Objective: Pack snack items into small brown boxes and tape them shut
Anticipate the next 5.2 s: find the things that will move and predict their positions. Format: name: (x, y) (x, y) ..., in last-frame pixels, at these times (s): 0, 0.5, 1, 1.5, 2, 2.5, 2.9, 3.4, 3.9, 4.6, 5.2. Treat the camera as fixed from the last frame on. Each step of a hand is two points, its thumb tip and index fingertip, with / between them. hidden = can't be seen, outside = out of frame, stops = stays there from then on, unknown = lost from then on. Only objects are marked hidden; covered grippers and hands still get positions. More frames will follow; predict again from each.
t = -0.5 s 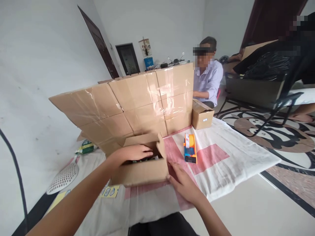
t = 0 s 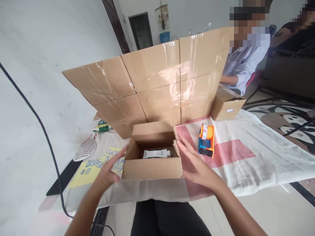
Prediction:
small brown cardboard box: (153, 156) (154, 143) (156, 146) (160, 147) (163, 139) (161, 137) stops
orange and blue tape dispenser: (206, 140) (206, 140) (206, 140) (206, 140) (206, 136) (211, 126) (208, 125) (208, 131) (206, 131) (202, 131) (201, 132)
left hand: (120, 173)/(125, 145) (130, 149)/(129, 138) (134, 145)/(133, 132) (154, 154)/(151, 142) (161, 144)/(157, 135) (209, 134)/(203, 131) (205, 134)/(203, 141) (207, 147)/(206, 149) (210, 154)/(210, 158) (198, 145)/(196, 136) (190, 140)/(189, 131)
right hand: (178, 169)/(176, 142) (187, 135)/(181, 117) (183, 131)/(174, 126) (191, 131)/(181, 129) (205, 128)/(205, 132) (219, 125)/(213, 129) (212, 123)/(209, 126) (215, 121)/(212, 126) unknown

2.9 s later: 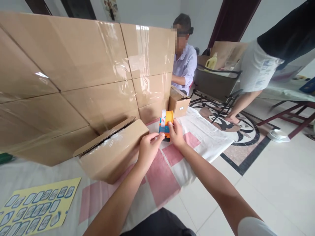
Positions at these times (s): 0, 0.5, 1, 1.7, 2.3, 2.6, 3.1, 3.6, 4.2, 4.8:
strip of clear tape: hidden hidden hidden hidden (151, 140) (147, 139) (142, 134) (127, 134) (108, 126) (110, 140)
left hand: (164, 134)/(163, 141) (167, 146)/(167, 148) (171, 152)/(171, 156) (159, 147)/(157, 137) (151, 144)/(149, 134) (148, 144)/(146, 134) (146, 143)/(148, 142) (149, 143)/(151, 147) (113, 162)/(110, 135) (109, 166)/(109, 143)

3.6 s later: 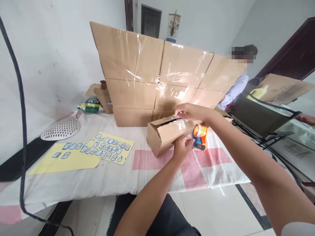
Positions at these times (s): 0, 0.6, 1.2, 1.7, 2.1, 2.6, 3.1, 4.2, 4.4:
small brown cardboard box: (168, 133) (170, 132) (169, 135) (169, 134) (170, 135) (170, 136) stops
strip of clear tape: (181, 126) (179, 114) (171, 125) (169, 126) (170, 126) (173, 127) (176, 126) stops
left hand: (194, 139)/(193, 144) (166, 141)/(170, 122) (163, 142)/(168, 126) (163, 143)/(168, 131) (165, 143)/(169, 131) (181, 135)/(168, 132) (181, 135)/(176, 127) (176, 126)/(167, 121) (175, 126)/(166, 122)
right hand: (179, 116)/(177, 119) (185, 111)/(185, 114) (175, 126)/(177, 129) (173, 131)/(176, 120) (174, 129)/(175, 120) (179, 124)/(177, 120) (180, 126)/(181, 126) stops

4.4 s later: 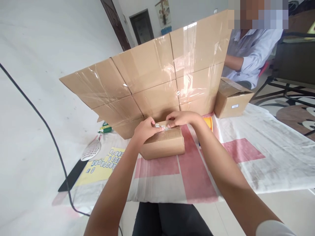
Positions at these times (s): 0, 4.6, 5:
small brown cardboard box: (162, 141) (243, 106) (243, 106)
small brown cardboard box: hidden outside (98, 158)
green and clear snack bag: (105, 128) outside (51, 199)
left hand: (163, 128)/(154, 126) outside (1, 180)/(21, 159)
right hand: (169, 128)/(171, 127) (230, 149)/(229, 144) (220, 156)/(217, 134)

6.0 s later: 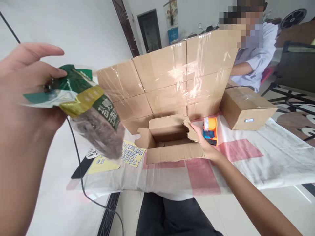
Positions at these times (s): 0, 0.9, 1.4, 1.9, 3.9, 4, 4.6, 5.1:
green and clear snack bag: (148, 145) (166, 138) (169, 133) (169, 119) hidden hidden hidden hidden
right hand: (187, 152)/(190, 123) (189, 137)/(180, 137) (199, 128)/(202, 128) (200, 127)/(205, 127) (197, 120)/(189, 120) (197, 120)/(189, 120) (189, 129)/(186, 119) (205, 117)/(209, 122)

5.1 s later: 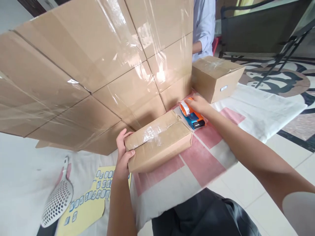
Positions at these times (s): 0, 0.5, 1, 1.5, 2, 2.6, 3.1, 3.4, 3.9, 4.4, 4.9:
small brown cardboard box: (157, 142) (157, 143) (143, 133) stops
orange and blue tape dispenser: (191, 113) (190, 110) (188, 106) (190, 104) (201, 97) (197, 98) (183, 110) (185, 109) (184, 111) stops
left hand: (134, 150)/(126, 130) (131, 148)/(128, 134) (191, 113)/(183, 82) (191, 108)/(188, 77) (188, 147)/(183, 133) (194, 133)/(184, 118) (194, 125)/(195, 125) (195, 128)/(199, 127) (194, 131)/(196, 126) (192, 132)/(186, 125) (193, 133)/(187, 134)

